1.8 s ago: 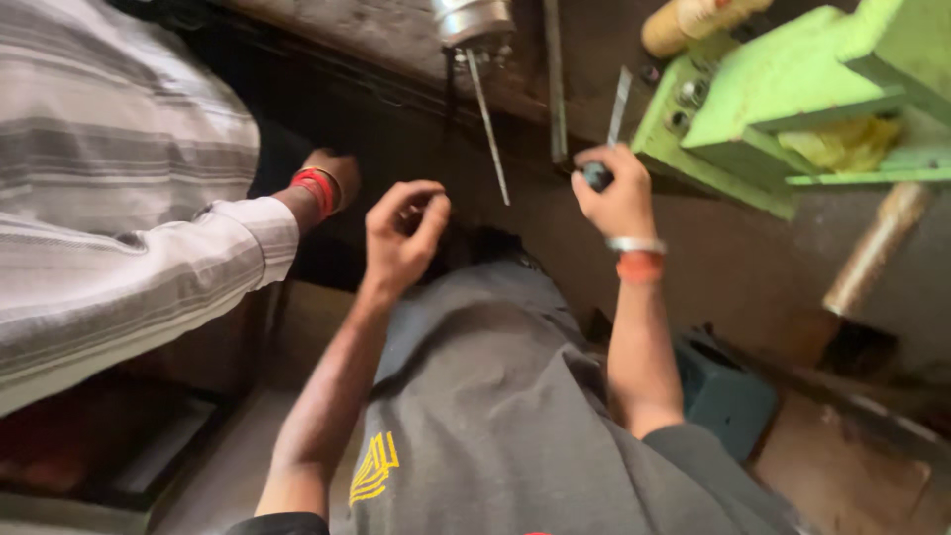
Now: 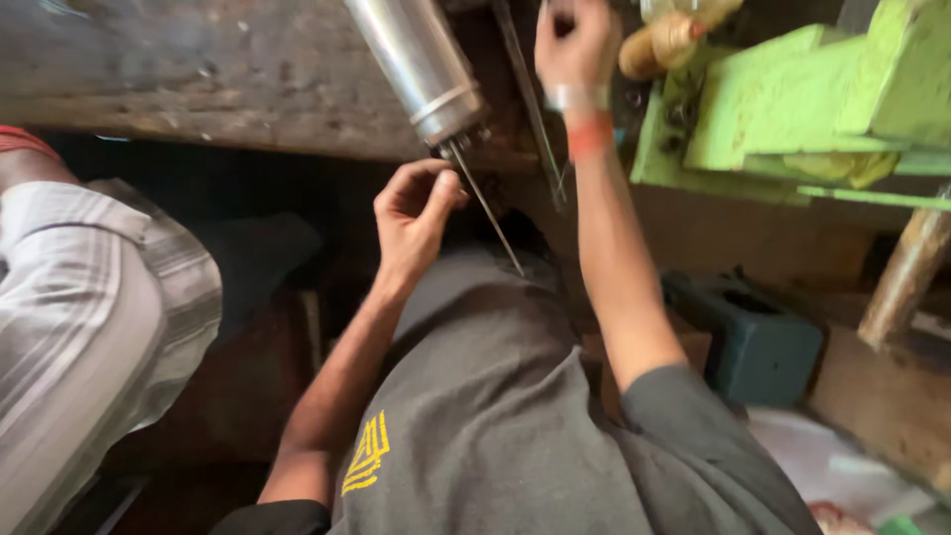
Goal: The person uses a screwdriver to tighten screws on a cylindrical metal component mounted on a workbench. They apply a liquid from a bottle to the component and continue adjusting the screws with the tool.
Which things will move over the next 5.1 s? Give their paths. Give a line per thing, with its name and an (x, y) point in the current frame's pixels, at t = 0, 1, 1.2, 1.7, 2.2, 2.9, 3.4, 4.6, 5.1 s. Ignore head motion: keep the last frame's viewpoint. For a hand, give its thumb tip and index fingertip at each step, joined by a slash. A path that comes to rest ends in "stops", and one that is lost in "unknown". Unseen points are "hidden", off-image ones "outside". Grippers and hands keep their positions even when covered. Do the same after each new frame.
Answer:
blue T-handle screwdriver: (562, 21) (584, 123) (562, 212) (562, 219) (554, 221) (540, 260) (532, 231) (523, 208) (528, 203)
small metal screw: hidden hidden (483, 130) (494, 140) (479, 142) (478, 164) (503, 143) (499, 130) (496, 129)
left hand: (451, 175)/(451, 163) (479, 138)/(489, 128) (482, 139)/(496, 121) (488, 148)/(502, 131) (486, 153)/(492, 139) (496, 176)/(498, 179) (512, 157)/(493, 170) (436, 187)/(444, 177) (441, 199)/(448, 186)
right hand: outside/(563, 13) (581, 121)/(585, 108) (570, 222)/(569, 217) (570, 231)/(573, 215) (564, 235)/(562, 224) (548, 321)/(537, 248) (545, 267)/(528, 238) (533, 245)/(524, 235) (528, 244)/(532, 228)

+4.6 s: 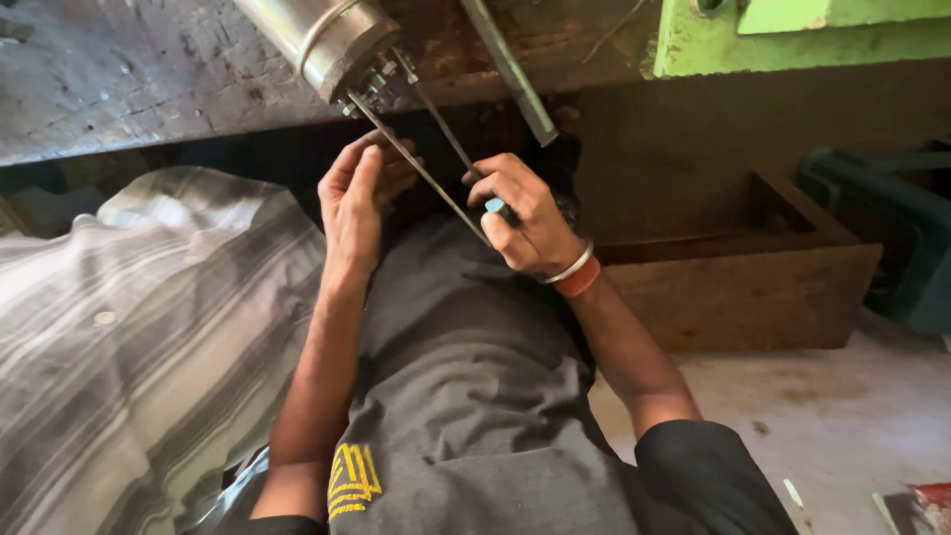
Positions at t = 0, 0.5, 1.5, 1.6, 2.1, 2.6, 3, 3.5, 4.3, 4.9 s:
blue T-handle screwdriver: (468, 166) (475, 158) (475, 151) (473, 151) (471, 148) (474, 149) (481, 140) (483, 147) (475, 148) (473, 149)
steel cylinder with protruding rod: (315, 30) (315, 30) (315, 30) (315, 30) (315, 30) (315, 30) (315, 30) (298, 35) (312, 51) hidden
left hand: (373, 151)/(388, 133) (388, 163)/(399, 143) (446, 121)/(463, 111) (449, 120)/(465, 113) (451, 118)/(463, 121) (444, 114)/(456, 105) (403, 171)/(398, 155) (364, 122)/(384, 12) (338, 78)/(366, 37) unknown
right hand: (485, 217)/(479, 201) (481, 215)/(485, 191) (511, 159)/(516, 107) (505, 153)/(515, 116) (487, 189)/(495, 164) (488, 175)/(508, 153) (507, 163)/(490, 162) (506, 155)/(490, 171) (518, 144)/(484, 151) (475, 182)/(499, 140)

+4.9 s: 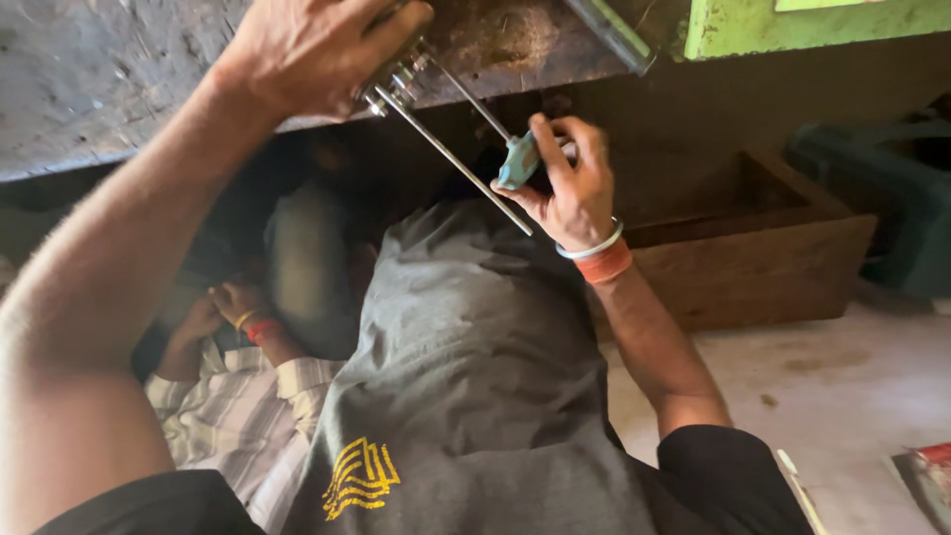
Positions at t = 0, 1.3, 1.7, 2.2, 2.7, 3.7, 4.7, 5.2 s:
blue T-handle screwdriver: (508, 140) (526, 125) (518, 134) (492, 161) (497, 130) (508, 144) (509, 138) (488, 170)
right hand: (512, 174)/(534, 129) (554, 135)/(526, 136) (563, 122)/(525, 119) (484, 177)/(500, 133) (500, 136)/(499, 104) (508, 191)/(524, 120) (524, 176)/(527, 95) (490, 193)/(484, 160)

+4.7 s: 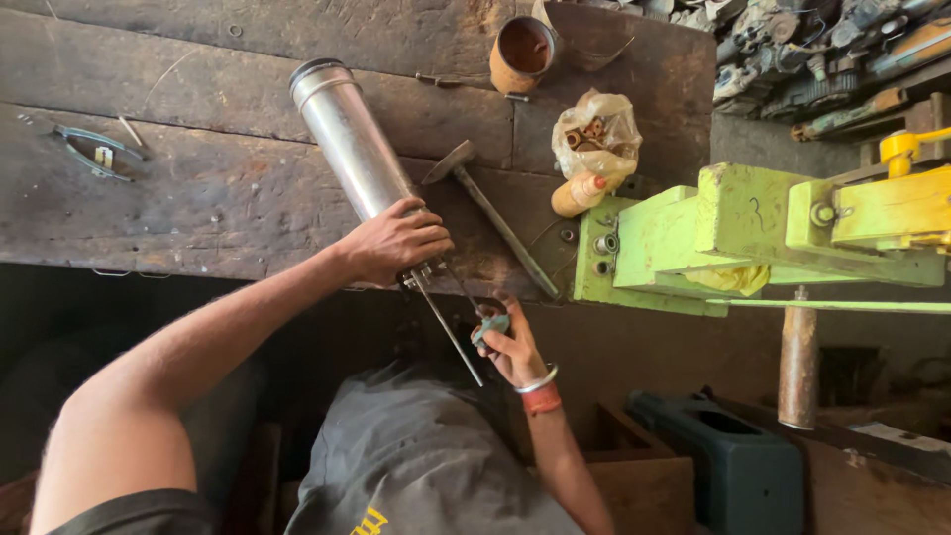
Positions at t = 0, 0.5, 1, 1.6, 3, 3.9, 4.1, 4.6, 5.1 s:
steel cylinder with protruding rod: (361, 160) (359, 162) (361, 160) (362, 161) (361, 159) (368, 157) (368, 157) (367, 174) (373, 185)
right hand: (490, 337)/(494, 295) (472, 339)/(479, 314) (478, 305)/(474, 297) (483, 298)/(480, 306) (450, 323)/(463, 323) (469, 318)/(477, 328) (469, 308)/(477, 301) (468, 309)/(465, 303) (478, 307)/(470, 306)

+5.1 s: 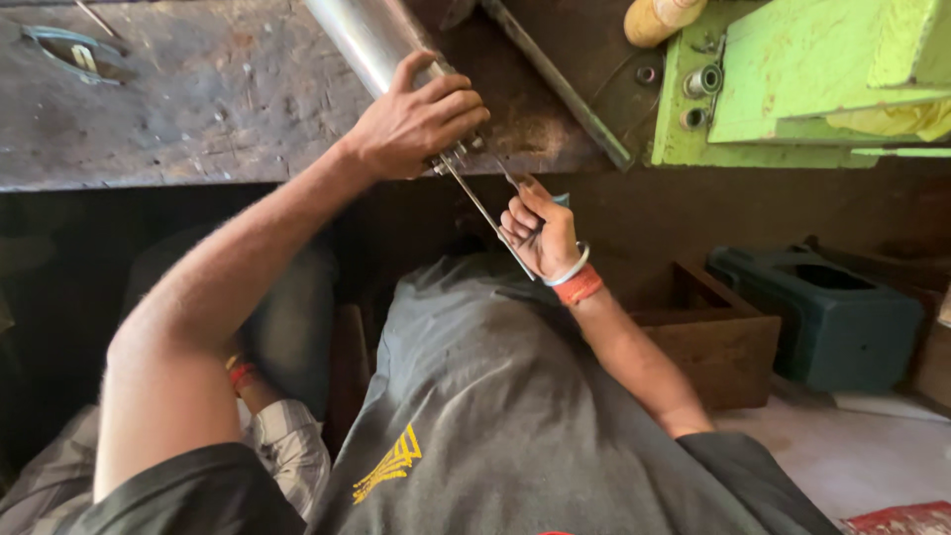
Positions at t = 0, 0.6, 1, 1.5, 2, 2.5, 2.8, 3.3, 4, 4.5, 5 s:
blue T-handle screwdriver: (520, 189) (524, 200) (509, 208) (521, 198) (537, 194) (522, 201) (543, 196) (533, 203) (529, 200) (523, 202) (532, 206)
steel cylinder with protruding rod: (377, 42) (387, 63) (387, 66) (387, 64) (384, 60) (381, 66) (386, 59) (387, 66) (379, 57) (388, 66) (386, 55)
right hand: (529, 187)/(521, 186) (505, 219)/(520, 183) (513, 203)/(505, 174) (504, 213)/(523, 216) (519, 183)/(528, 191) (539, 174)/(526, 196) (525, 209)/(557, 169) (515, 197)/(534, 172) (552, 171)/(510, 173) (544, 170)/(529, 186) (528, 231)/(531, 190)

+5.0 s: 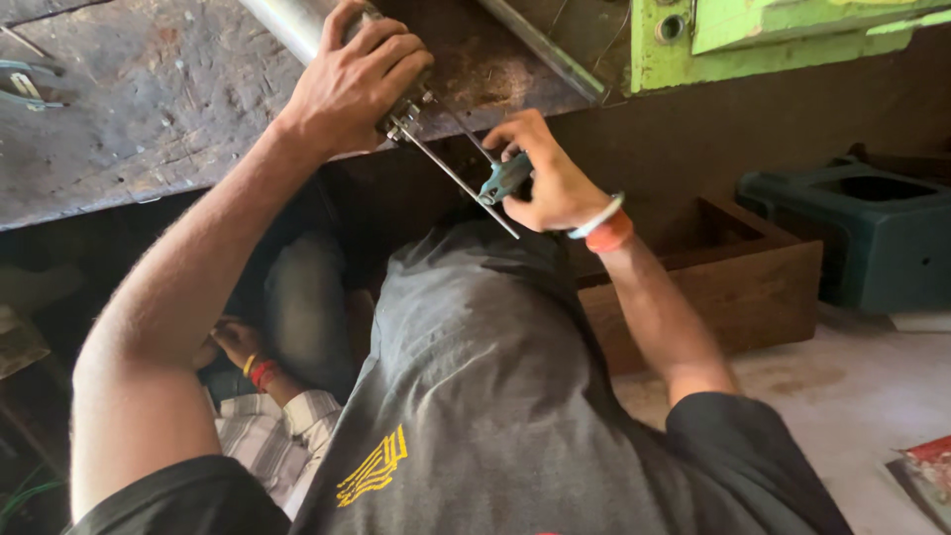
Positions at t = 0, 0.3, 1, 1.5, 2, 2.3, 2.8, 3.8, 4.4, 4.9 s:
blue T-handle screwdriver: (495, 163) (490, 151) (493, 157) (494, 162) (497, 156) (486, 155) (490, 147) (494, 157) (482, 30) (474, 55)
steel cylinder with protruding rod: (302, 21) (301, 20) (299, 24) (296, 20) (308, 27) (303, 24) (307, 22) (311, 35) (313, 16) (334, 40)
left hand: (393, 113)/(419, 58) (392, 112)/(421, 56) (386, 122)/(424, 58) (395, 110)/(419, 60) (393, 105)/(419, 51) (399, 108)/(413, 48) (401, 108)/(415, 51) (389, 116)/(418, 56) (419, 144)/(422, 80) (452, 196)/(430, 174)
right hand: (496, 192)/(489, 146) (477, 145)/(490, 132) (500, 137)/(490, 144) (504, 125)/(501, 153) (501, 203)/(500, 124) (480, 150)/(480, 131) (501, 134)/(487, 136) (500, 127)/(498, 152) (473, 28)/(499, 4) unknown

